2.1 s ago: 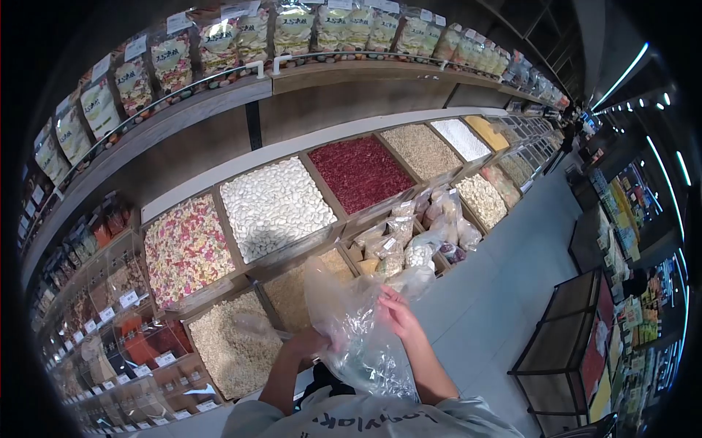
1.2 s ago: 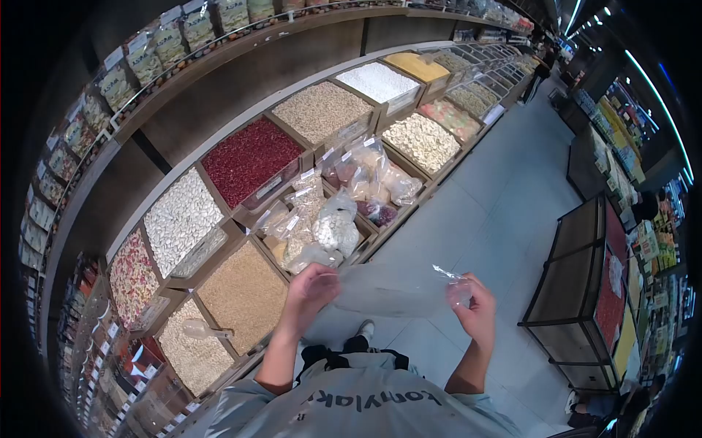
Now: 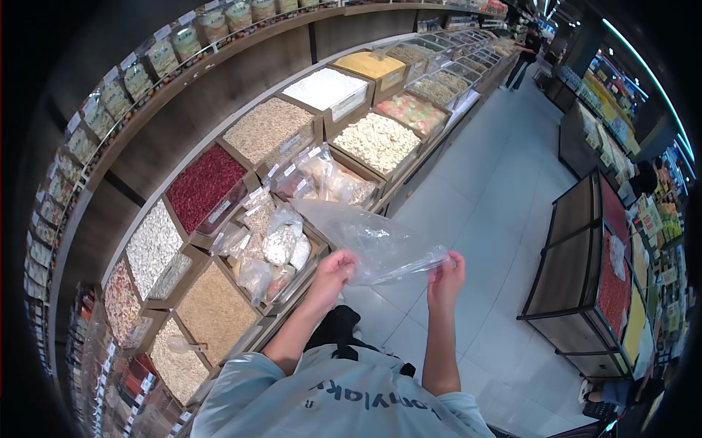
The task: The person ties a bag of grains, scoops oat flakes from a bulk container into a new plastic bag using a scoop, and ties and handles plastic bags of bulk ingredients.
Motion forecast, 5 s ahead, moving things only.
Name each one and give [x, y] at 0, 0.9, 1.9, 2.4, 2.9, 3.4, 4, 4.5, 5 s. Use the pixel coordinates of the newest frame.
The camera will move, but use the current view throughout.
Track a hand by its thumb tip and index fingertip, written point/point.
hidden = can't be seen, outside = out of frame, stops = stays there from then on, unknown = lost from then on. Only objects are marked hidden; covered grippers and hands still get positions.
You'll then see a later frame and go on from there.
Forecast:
empty clear plastic bag: [378, 247] [354, 192] [335, 134] [361, 122] [376, 122] [378, 135] [384, 133] [380, 128] [385, 122]
left hand: [355, 268]/[358, 262] [315, 191]/[313, 200] [304, 138]/[313, 139] [351, 125]/[349, 123] [344, 133]/[341, 128] [354, 134]/[353, 132] [349, 126]/[356, 127] [341, 136]/[347, 136] [371, 131]/[367, 125]
right hand: [446, 257]/[447, 252] [409, 165]/[414, 175] [364, 121]/[364, 108] [397, 114]/[397, 110] [409, 108]/[403, 105] [404, 116]/[401, 119] [414, 114]/[410, 118] [414, 103]/[408, 102] [405, 99]/[395, 99]

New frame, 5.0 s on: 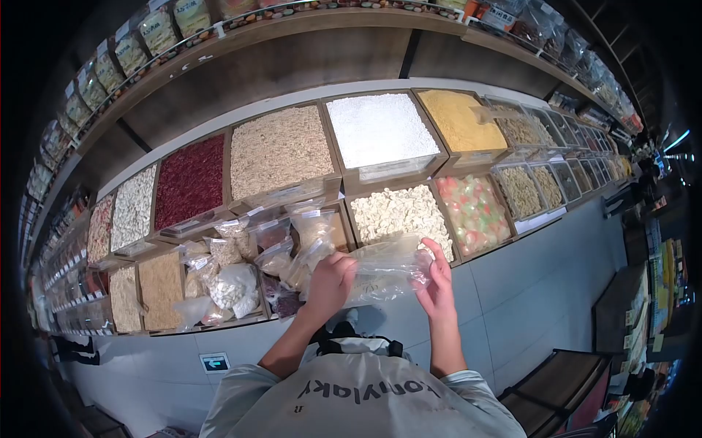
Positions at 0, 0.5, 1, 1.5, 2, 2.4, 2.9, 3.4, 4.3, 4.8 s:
empty clear plastic bag: [384, 270] [387, 259] [368, 256] [379, 262] [362, 255] [323, 225] [285, 111] [281, 95] stops
left hand: [355, 275]/[356, 262] [352, 265]/[352, 263] [337, 262]/[339, 256] [338, 265]/[333, 250] [321, 252]/[317, 254] [277, 227]/[276, 224] [212, 188]/[200, 170] [225, 232]/[223, 227] [255, 285]/[229, 283] [276, 301]/[267, 297]
right hand: [432, 264]/[427, 243] [392, 269]/[414, 246] [401, 269]/[416, 239] [423, 258]/[422, 247] [394, 253]/[397, 246] [366, 226]/[361, 215] [315, 88]/[317, 81] [300, 92]/[316, 70] [413, 259]/[416, 246] [425, 280]/[426, 272]

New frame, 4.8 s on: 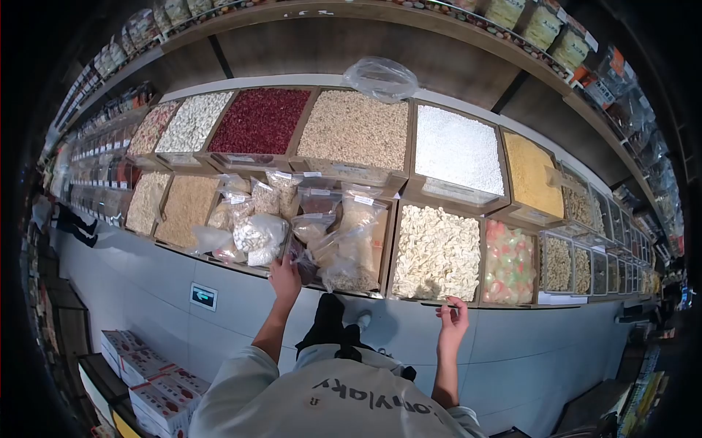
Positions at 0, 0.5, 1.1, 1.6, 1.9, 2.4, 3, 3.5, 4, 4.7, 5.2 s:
clear plastic red-bean bag: [302, 263] [303, 265] [289, 297] [246, 308] [266, 259] [269, 197] [257, 180] [234, 181] [258, 181] [250, 180] [245, 181]
left hand: [294, 266]/[287, 258] [296, 264]/[290, 256] [256, 276]/[253, 275] [213, 298]/[216, 287] [194, 257]/[197, 243] [221, 213]/[223, 199] [223, 203]/[227, 179] [189, 193]/[196, 169] [217, 185]/[232, 176] [226, 171]/[244, 173] [231, 182]/[244, 179]
right hand: [444, 307]/[449, 300] [430, 309]/[434, 301] [307, 293]/[311, 268] [232, 290]/[233, 271] [242, 255]/[240, 256] [259, 199]/[263, 192] [243, 186]/[247, 185] [211, 183]/[212, 177] [213, 161]/[216, 169] [195, 150]/[215, 132] [173, 122]/[193, 127]

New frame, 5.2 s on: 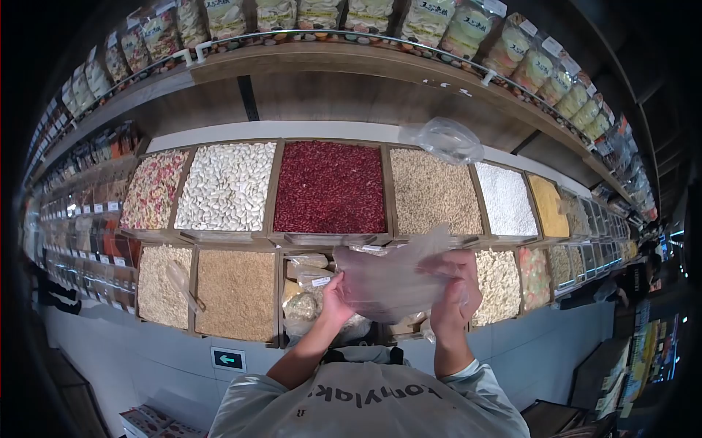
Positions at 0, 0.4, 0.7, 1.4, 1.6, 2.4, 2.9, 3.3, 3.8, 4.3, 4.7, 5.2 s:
clear plastic red-bean bag: [395, 281] [386, 283] [388, 292] [370, 281] [371, 283] [376, 288] [385, 284] [389, 281] [393, 280] [387, 284] [376, 285] [383, 271]
left hand: [341, 273]/[356, 268] [356, 282]/[346, 252] [374, 281]/[378, 269] [328, 270]/[342, 262] [320, 280]/[340, 273] [326, 275]/[338, 258] [325, 278]/[329, 268] [330, 283]/[326, 277] [338, 298]/[335, 291] [336, 302]/[335, 293] [317, 275]/[313, 270] [328, 248]/[319, 221]
right hand: [456, 280]/[433, 266] [437, 289]/[410, 281] [444, 298]/[415, 291] [418, 285]/[412, 285] [414, 286]/[416, 289] [408, 305]/[414, 298] [452, 282]/[454, 278] [428, 308]/[429, 287] [438, 296]/[441, 287] [445, 295]/[447, 289] [454, 293]/[458, 290] [443, 297]/[454, 294]

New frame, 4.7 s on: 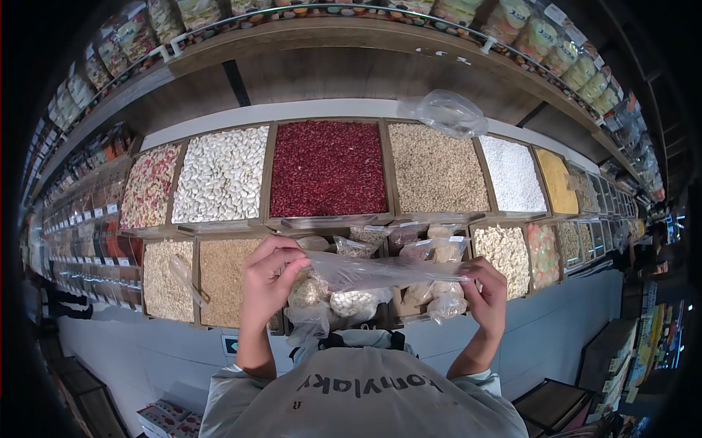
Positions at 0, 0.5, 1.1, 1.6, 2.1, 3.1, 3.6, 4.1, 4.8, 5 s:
clear plastic red-bean bag: [373, 273] [376, 260] [396, 234] [444, 263] [400, 177] [357, 164] [353, 168] [337, 177] [348, 170] [344, 167]
left hand: [309, 264]/[304, 260] [321, 235]/[312, 206] [426, 289]/[424, 282] [490, 253]/[493, 251] [365, 80]/[359, 100] [329, 159]/[309, 158] [363, 193]/[391, 191] [375, 185]/[381, 184] [355, 196]/[370, 196] [352, 198]/[365, 198]
right hand: [458, 279]/[462, 276] [443, 288]/[456, 284] [448, 297]/[453, 285] [396, 288]/[398, 272] [428, 225]/[429, 219] [415, 177]/[411, 173] [400, 184]/[401, 170] [383, 214]/[380, 201] [384, 124]/[389, 139] [381, 113]/[387, 128]

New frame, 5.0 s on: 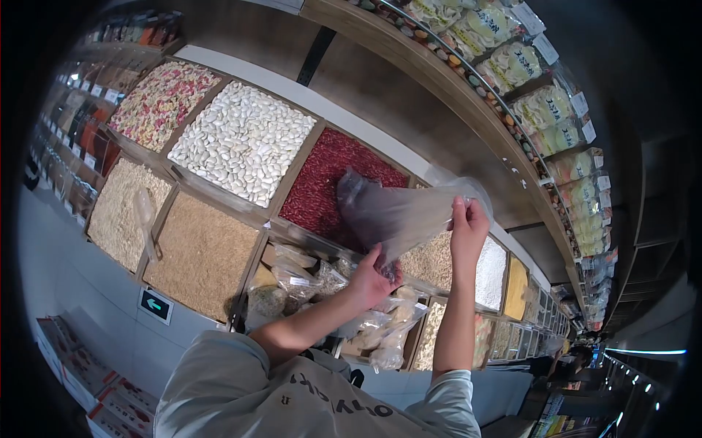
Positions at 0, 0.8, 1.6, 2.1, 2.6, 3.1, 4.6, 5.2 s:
clear plastic red-bean bag: [392, 217] [398, 199] [365, 217] [400, 185] [419, 189] [437, 191] [448, 434] [481, 395]
left hand: [378, 244]/[389, 251] [405, 256]/[418, 266] [417, 270]/[418, 282] [401, 282]/[404, 288] [356, 271]/[352, 243] [363, 273]/[358, 244] [422, 433]/[447, 423] [437, 415]/[458, 401]
right hand: [458, 197]/[452, 210] [475, 178]/[470, 185] [405, 245]/[411, 255] [459, 179]/[461, 186] [485, 173]/[485, 177] [523, 232]/[515, 234] outside [483, 415]/[482, 416]

